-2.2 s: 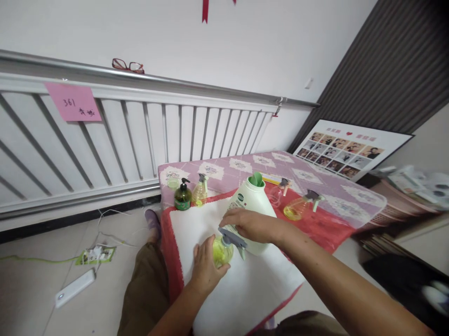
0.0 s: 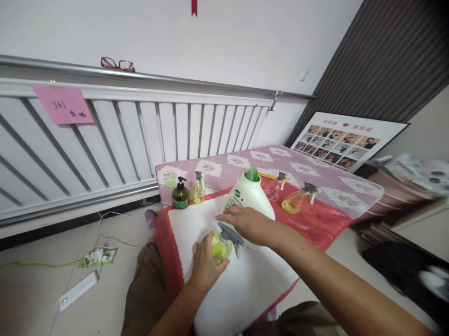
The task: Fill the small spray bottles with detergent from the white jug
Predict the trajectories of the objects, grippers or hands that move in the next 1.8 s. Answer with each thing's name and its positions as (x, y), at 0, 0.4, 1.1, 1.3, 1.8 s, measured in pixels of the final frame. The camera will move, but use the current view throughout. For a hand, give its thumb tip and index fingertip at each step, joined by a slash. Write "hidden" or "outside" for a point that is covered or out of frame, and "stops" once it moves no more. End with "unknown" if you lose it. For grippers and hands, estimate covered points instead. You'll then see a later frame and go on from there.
right hand: (234, 224)/(217, 220) (228, 239)/(231, 235) (232, 233)/(227, 226) (230, 233)/(232, 227) (233, 231)/(221, 232)

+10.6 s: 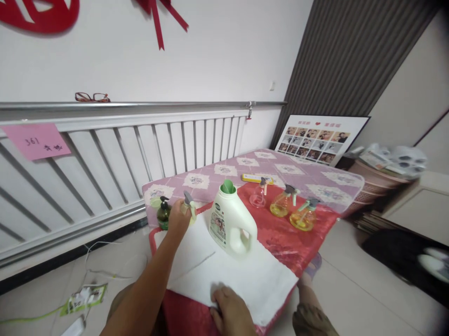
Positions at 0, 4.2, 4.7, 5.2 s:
yellow-green spray bottle: (188, 211) (207, 273) (209, 273) (211, 273)
grey and green spray head: (189, 198) (215, 261) (235, 248) (210, 211)
right hand: (218, 310)/(212, 302) (204, 264)/(208, 248) (217, 249)/(214, 242) (200, 216)/(200, 203)

